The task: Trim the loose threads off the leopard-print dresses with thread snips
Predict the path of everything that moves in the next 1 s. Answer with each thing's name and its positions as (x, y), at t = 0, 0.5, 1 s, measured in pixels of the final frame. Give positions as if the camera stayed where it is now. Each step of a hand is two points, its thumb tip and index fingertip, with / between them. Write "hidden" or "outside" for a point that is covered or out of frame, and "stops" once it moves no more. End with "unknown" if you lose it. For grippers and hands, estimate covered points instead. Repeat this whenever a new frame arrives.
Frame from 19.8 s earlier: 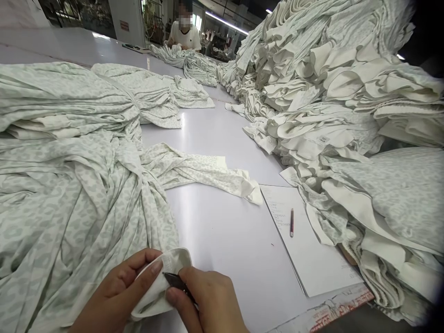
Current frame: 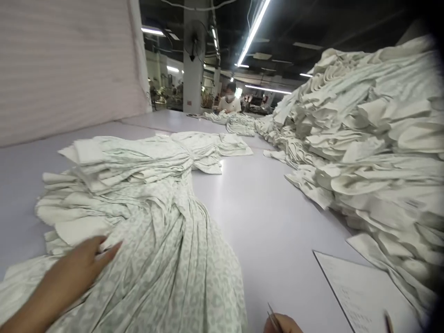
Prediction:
black thread snips: hidden (234, 255) (209, 265)
bundle of leopard-print garments: (163, 250) (190, 254) (208, 228)
left hand: (115, 241)/(108, 237) (155, 308)/(160, 291) (143, 265)/(140, 242)

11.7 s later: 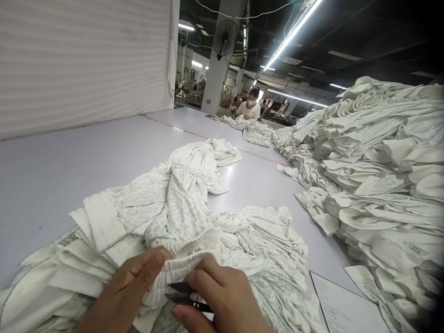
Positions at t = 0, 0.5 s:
right hand: (171, 312)/(179, 298) (176, 301)/(182, 289)

